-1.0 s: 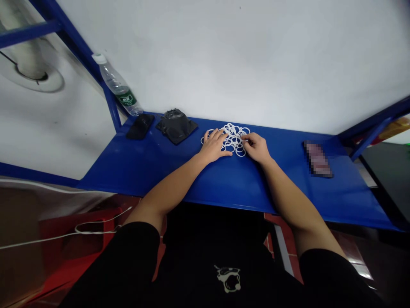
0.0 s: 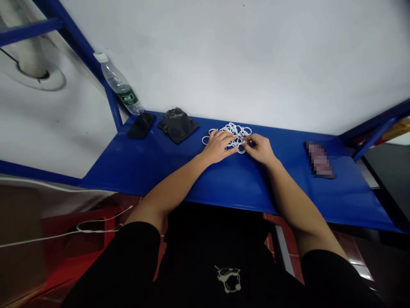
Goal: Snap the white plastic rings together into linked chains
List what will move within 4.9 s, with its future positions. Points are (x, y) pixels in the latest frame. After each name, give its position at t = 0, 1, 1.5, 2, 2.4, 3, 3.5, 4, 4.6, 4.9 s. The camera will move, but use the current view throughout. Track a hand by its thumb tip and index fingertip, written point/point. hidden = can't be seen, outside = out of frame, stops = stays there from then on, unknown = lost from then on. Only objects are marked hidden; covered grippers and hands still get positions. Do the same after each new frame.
white plastic ring: hidden (236, 146) (235, 149) (260, 149) hidden hidden hidden hidden hidden hidden
white plastic ring: hidden hidden hidden (248, 145) (248, 145) (247, 144) (250, 148) (248, 144) (239, 149) (239, 150)
right hand: (243, 144)/(241, 142) (236, 145)/(233, 144) (237, 145)/(234, 147) (260, 143)/(260, 144) (250, 142)/(249, 139) (246, 144)/(241, 139) (249, 144)/(246, 139) (246, 144)/(245, 145) (237, 144)/(235, 147) (237, 144)/(236, 147)

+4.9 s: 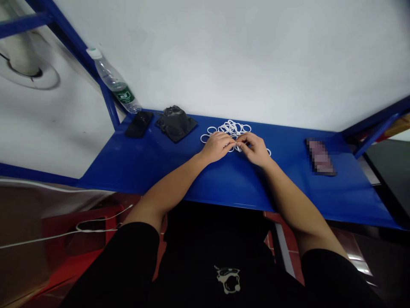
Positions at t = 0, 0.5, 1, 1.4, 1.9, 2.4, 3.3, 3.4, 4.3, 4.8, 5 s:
white plastic ring: (238, 148) (263, 146) hidden hidden hidden hidden hidden hidden hidden hidden hidden
white plastic ring: hidden (247, 141) (247, 142) (244, 140) (237, 146) (237, 147) (256, 150) (256, 150) hidden hidden hidden
white plastic ring: hidden hidden hidden hidden (251, 137) (251, 137) (251, 137) (251, 137) (248, 140) (238, 145) (238, 147)
right hand: (237, 142)/(236, 145) (258, 146)/(258, 147) (246, 146)/(246, 146) (246, 142)/(248, 144) (235, 146)/(236, 143) (236, 144)/(235, 145) (252, 142)/(256, 146) (251, 142)/(255, 144) (248, 141)/(242, 139) (237, 144)/(234, 145) (237, 145)/(236, 147)

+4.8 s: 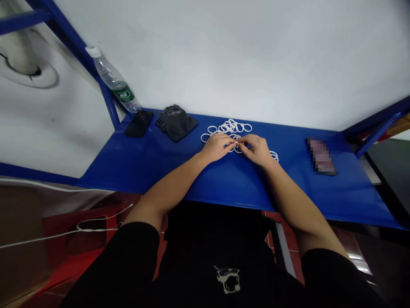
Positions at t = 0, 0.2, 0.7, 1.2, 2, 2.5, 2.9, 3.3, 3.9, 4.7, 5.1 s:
white plastic ring: (238, 144) (238, 146) (250, 142) hidden hidden hidden hidden hidden hidden hidden hidden
white plastic ring: hidden hidden hidden (237, 139) (235, 142) (235, 148) (246, 138) (258, 153) hidden hidden hidden
left hand: (236, 143)/(236, 144) (235, 143)/(235, 145) (233, 144)/(235, 144) (233, 147)/(234, 145) (235, 142)/(236, 138) (236, 142)/(236, 145) (234, 140)/(235, 136) (232, 148)/(232, 141) (229, 143)/(228, 137) (234, 140)/(233, 141) (234, 141)/(233, 144)
right hand: (237, 143)/(234, 144) (237, 144)/(237, 146) (246, 140)/(246, 142) (251, 142)/(251, 141) (241, 140)/(239, 142) (237, 142)/(236, 144) (252, 136)/(250, 136) (258, 142)/(256, 141) (239, 146)/(236, 145) (237, 142)/(237, 144) (237, 142)/(235, 144)

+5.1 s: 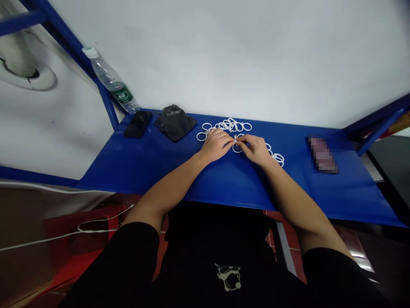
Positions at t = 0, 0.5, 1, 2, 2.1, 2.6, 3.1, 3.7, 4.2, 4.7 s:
white plastic ring: (235, 141) (256, 154) hidden hidden hidden hidden hidden hidden hidden hidden
white plastic ring: (237, 148) (237, 148) (236, 148) (238, 149) (238, 149) (250, 163) stops
white plastic ring: (241, 137) (241, 137) (241, 137) (241, 137) (241, 137) (241, 137) (241, 137) (236, 141) (235, 143) hidden
left hand: (234, 141)/(233, 143) (232, 144)/(233, 141) (230, 147)/(231, 144) (233, 144)/(233, 146) (233, 144)/(232, 147) (229, 143)/(231, 141) (232, 147)/(233, 144) (235, 145)/(235, 139) (235, 145)/(236, 143) (239, 162)/(241, 152)
right hand: (236, 142)/(234, 144) (252, 142)/(251, 143) (233, 146)/(235, 145) (236, 144)/(234, 147) (237, 144)/(234, 147) (243, 143)/(247, 149) (247, 140)/(243, 135) (236, 143)/(233, 144) (236, 142)/(234, 144) (239, 139)/(240, 128)

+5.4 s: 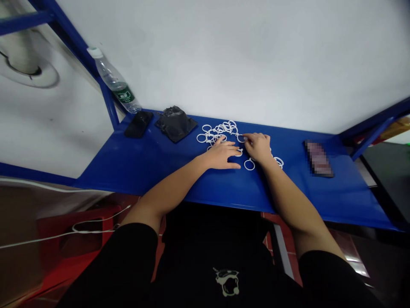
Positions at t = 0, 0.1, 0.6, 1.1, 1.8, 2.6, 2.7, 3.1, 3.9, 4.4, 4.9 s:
left hand: (239, 166)/(242, 156) (239, 168)/(243, 158) (233, 143)/(234, 145) (231, 148)/(232, 146) (229, 149)/(231, 144) (232, 143)/(232, 146) (232, 143)/(232, 146) (230, 141)/(230, 143) (222, 143)/(223, 144) (230, 141)/(233, 142) (232, 142)/(230, 143)
right hand: (246, 139)/(241, 136) (245, 137)/(241, 136) (235, 144)/(230, 144) (241, 141)/(238, 142) (240, 142)/(238, 140) (235, 144)/(231, 145) (235, 144)/(232, 145) (240, 142)/(234, 142) (234, 146)/(230, 145) (232, 146)/(227, 139) (233, 145)/(230, 143)

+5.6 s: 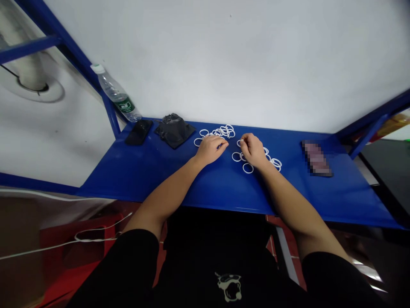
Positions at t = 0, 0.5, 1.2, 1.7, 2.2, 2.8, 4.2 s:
white plastic ring: hidden (213, 154) (219, 148) (226, 151) (227, 150) (230, 154) (236, 146)
left hand: (226, 142)/(226, 146) (212, 144)/(215, 145) (217, 148)/(222, 147) (228, 146)/(230, 148) (228, 145)/(229, 146) (230, 148)/(231, 149) (203, 138)/(206, 135)
right hand: (241, 142)/(238, 142) (238, 147)/(239, 149) (232, 149)/(231, 150) (231, 149)/(227, 148) (231, 149)/(230, 150) (233, 147)/(230, 148) (240, 147)/(234, 148)

